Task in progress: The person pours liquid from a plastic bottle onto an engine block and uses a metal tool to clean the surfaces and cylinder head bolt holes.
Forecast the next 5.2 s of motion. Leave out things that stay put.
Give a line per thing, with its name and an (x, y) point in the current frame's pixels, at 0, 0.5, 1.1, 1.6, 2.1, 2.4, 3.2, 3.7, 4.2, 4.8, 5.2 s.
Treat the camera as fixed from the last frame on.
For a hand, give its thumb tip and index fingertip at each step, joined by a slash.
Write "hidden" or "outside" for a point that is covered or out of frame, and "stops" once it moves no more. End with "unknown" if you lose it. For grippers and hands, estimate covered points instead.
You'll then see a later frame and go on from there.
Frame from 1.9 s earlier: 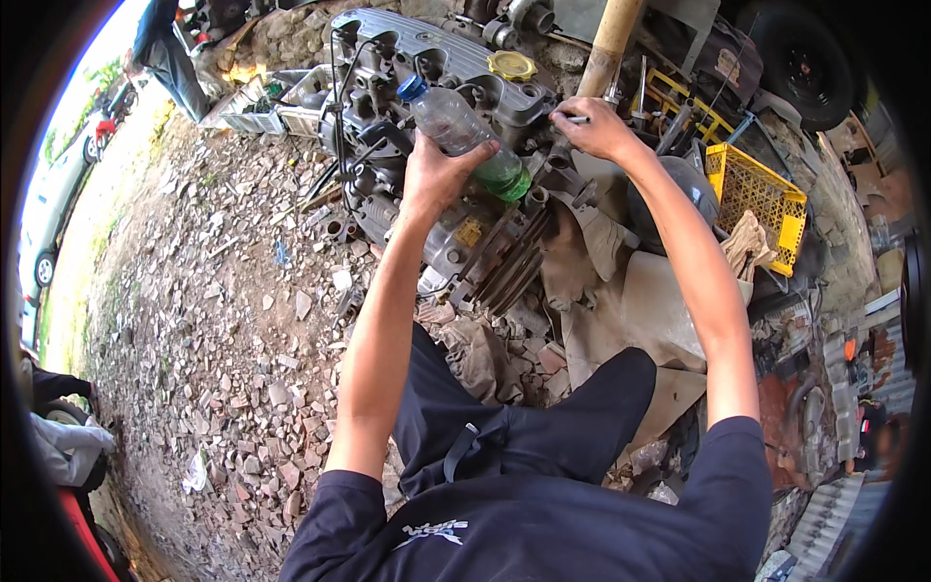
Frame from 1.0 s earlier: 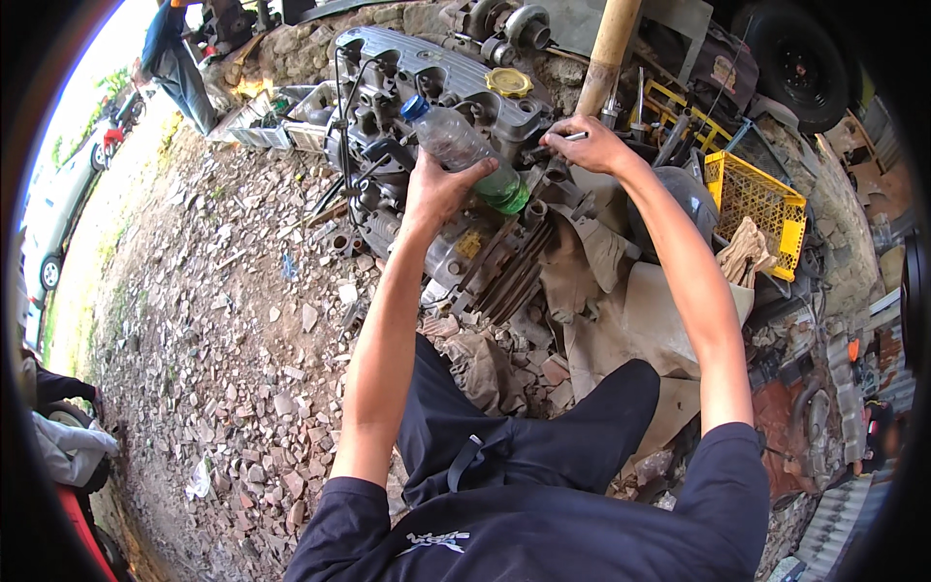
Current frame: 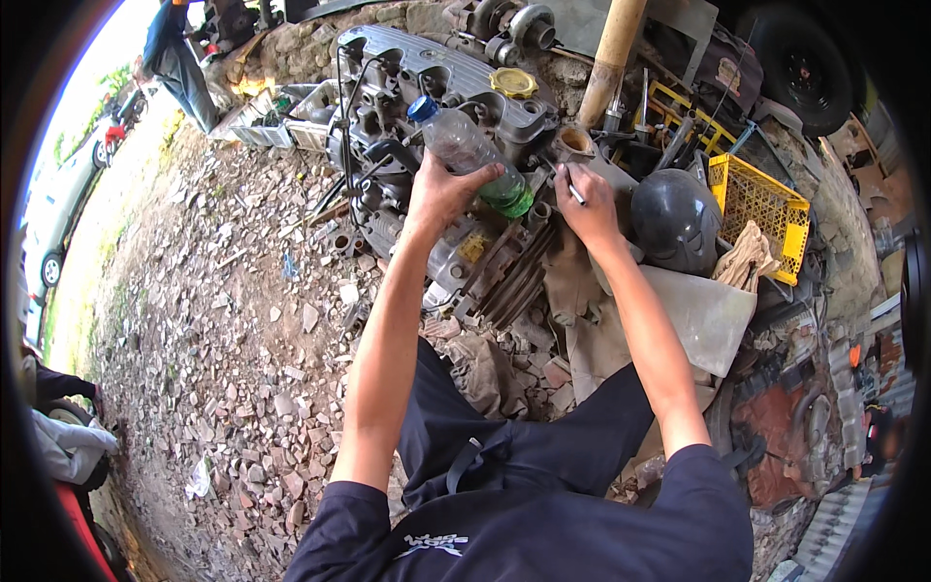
thin silver metal tool: (572, 189) (576, 187) (577, 179) (580, 177) (571, 176) (558, 163) (569, 189) (571, 180) (572, 180) (556, 177) (565, 157)
left hand: (501, 172)/(463, 145) (501, 173)/(465, 146) (499, 174)/(464, 146) (496, 177)/(462, 150) (498, 182)/(464, 152) (498, 182)/(463, 151) (502, 181)/(466, 153) (504, 185)/(468, 153) (503, 185)/(470, 156) (504, 187)/(483, 161) (501, 185)/(479, 159)
right hand: (560, 166)/(564, 173) (561, 167)/(562, 168) (561, 163)/(559, 165) (562, 166)/(559, 166) (552, 165)/(548, 166) (547, 147)/(548, 148) (555, 187)/(555, 173) (554, 178)/(556, 170) (553, 173)/(549, 164) (543, 173)/(538, 164) (543, 162)/(540, 159)

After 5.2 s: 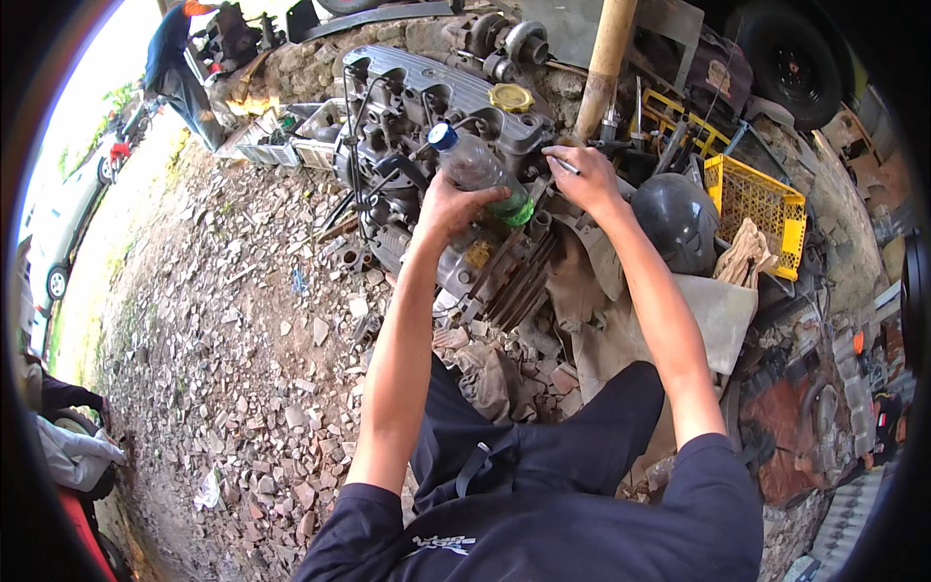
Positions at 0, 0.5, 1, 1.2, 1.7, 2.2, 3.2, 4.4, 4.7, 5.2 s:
thin silver metal tool: (563, 164) (560, 176) (571, 201) (563, 207) (556, 208) (564, 192) (553, 190) (563, 215) (560, 207) (549, 212)
right hand: (542, 169)/(540, 167) (543, 180)/(539, 174) (549, 198)/(545, 191) (546, 196)/(542, 187) (543, 201)/(539, 193) (547, 188)/(543, 182) (539, 181)/(539, 176) (541, 208)/(541, 200) (542, 193)/(545, 187) (541, 200)/(540, 190)

